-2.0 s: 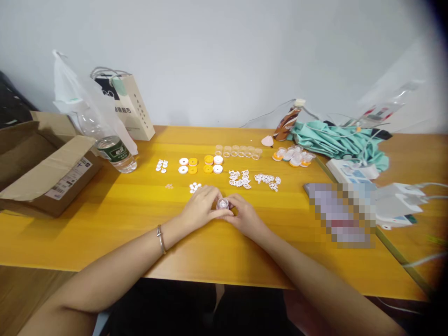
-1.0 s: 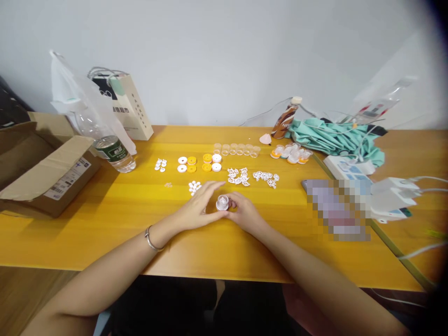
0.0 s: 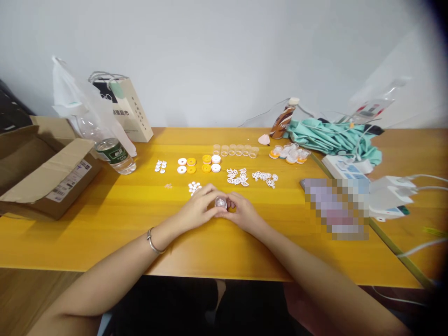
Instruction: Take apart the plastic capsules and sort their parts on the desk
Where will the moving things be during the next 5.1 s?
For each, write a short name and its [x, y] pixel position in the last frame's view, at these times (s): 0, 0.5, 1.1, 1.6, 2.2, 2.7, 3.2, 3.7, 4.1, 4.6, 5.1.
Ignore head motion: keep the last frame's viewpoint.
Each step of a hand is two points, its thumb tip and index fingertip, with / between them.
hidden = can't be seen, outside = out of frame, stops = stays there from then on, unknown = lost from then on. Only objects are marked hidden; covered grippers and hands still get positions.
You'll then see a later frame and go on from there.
clear plastic dome cap: [221, 202] [222, 201] [221, 206] [220, 202] [204, 146] [208, 147] stops
left hand: [223, 209]/[230, 199] [223, 207]/[226, 192] [225, 214]/[235, 201] [225, 211]/[227, 201] [206, 150]/[206, 141] [206, 150]/[206, 140] [220, 203]/[226, 197] [220, 204]/[222, 205] stops

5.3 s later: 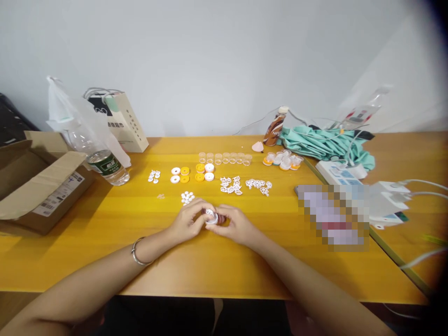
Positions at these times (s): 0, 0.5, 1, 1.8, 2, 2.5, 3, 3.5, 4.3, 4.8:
white perforated gear wheel: hidden hidden hidden [192, 193] [180, 186] [209, 215] [207, 209] [210, 208] stops
white plastic gear holder: [210, 214] [209, 216] [212, 222] [189, 191] [178, 185] [208, 214] [207, 209] [210, 208] [205, 205] [206, 208]
left hand: [210, 215]/[213, 214] [210, 216]/[214, 216] [210, 224]/[216, 224] [194, 196]/[195, 190] [184, 190]/[183, 183] [214, 223]/[210, 215] [209, 216]/[211, 206] [203, 213]/[212, 204] [206, 212]/[207, 202] [207, 214]/[208, 204]
right hand: [209, 226]/[214, 226] [210, 228]/[218, 228] [209, 231]/[214, 228] [209, 231]/[205, 220] [208, 235]/[204, 216] [212, 216]/[210, 218] [214, 209]/[209, 208] [210, 208]/[201, 205] [213, 202]/[213, 201] [211, 207]/[218, 218]

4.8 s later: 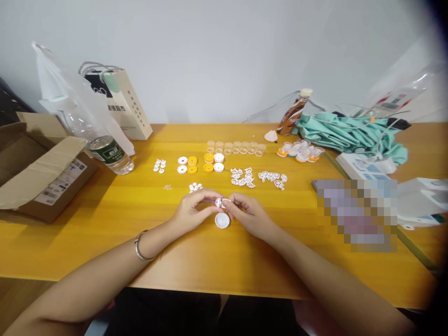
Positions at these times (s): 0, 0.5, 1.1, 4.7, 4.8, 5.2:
white perforated gear wheel: [223, 203] [225, 201] [242, 173] hidden hidden hidden
left hand: [220, 209]/[221, 198] [218, 205]/[218, 196] [218, 207]/[220, 196] [224, 215]/[227, 204] [222, 214]/[226, 203] [219, 209]/[224, 200]
right hand: [224, 202]/[232, 213] [229, 196]/[237, 209] [243, 174]/[242, 173] unknown

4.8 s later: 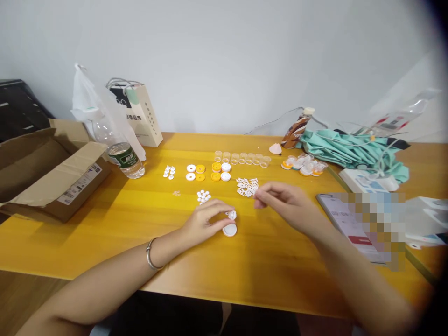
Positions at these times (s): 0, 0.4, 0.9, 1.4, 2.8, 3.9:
white perforated gear wheel: [232, 215] [230, 213] [234, 214] [232, 215] [247, 189] hidden
white plastic gear holder: [232, 215] [230, 213] [234, 214] [234, 214] [232, 216] [296, 182]
left hand: [231, 222]/[235, 211] [228, 217]/[233, 209] [229, 218]/[234, 211] [229, 218]/[236, 211] [231, 223]/[233, 213] [250, 245]/[267, 233]
right hand: [255, 194]/[251, 198] [233, 211]/[228, 212] [234, 214]/[228, 213] [235, 211]/[234, 211] [248, 187]/[245, 186] [293, 180]/[291, 179]

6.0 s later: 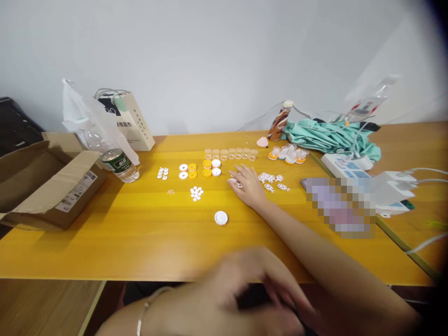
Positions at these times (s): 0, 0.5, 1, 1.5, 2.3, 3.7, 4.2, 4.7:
white round disc: [221, 217] [220, 215] [219, 212] [205, 170] stops
small white plastic piece: hidden hidden hidden [217, 211] [218, 211] [216, 210] [196, 191] hidden
left hand: outside/[294, 322] [220, 224]/[219, 214] [221, 220]/[220, 211] [206, 175]/[206, 170] [218, 217]/[221, 211] [215, 212]/[213, 213] [194, 191]/[197, 190] [206, 198]/[209, 195]
right hand: [231, 181]/[229, 174] [220, 228]/[222, 210] [220, 220]/[222, 209] [220, 220]/[220, 209] [220, 218]/[222, 208] [218, 218]/[221, 211] [222, 214]/[220, 209] [221, 214]/[218, 208]

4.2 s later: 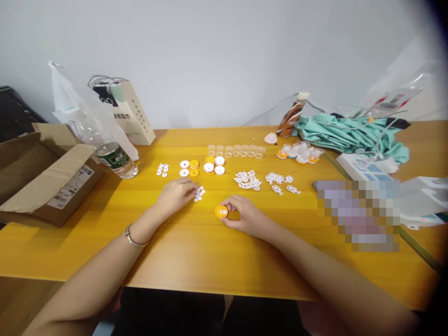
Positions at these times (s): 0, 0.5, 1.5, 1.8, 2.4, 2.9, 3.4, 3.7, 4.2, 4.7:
small white plastic piece: [224, 212] [222, 211] [222, 210] [222, 210] [200, 190] hidden hidden hidden hidden hidden
left hand: [195, 190]/[198, 190] [207, 200]/[211, 196] [223, 213]/[222, 211] [222, 208]/[220, 209] [198, 190]/[199, 189] [218, 211]/[218, 207] [219, 212]/[218, 211] stops

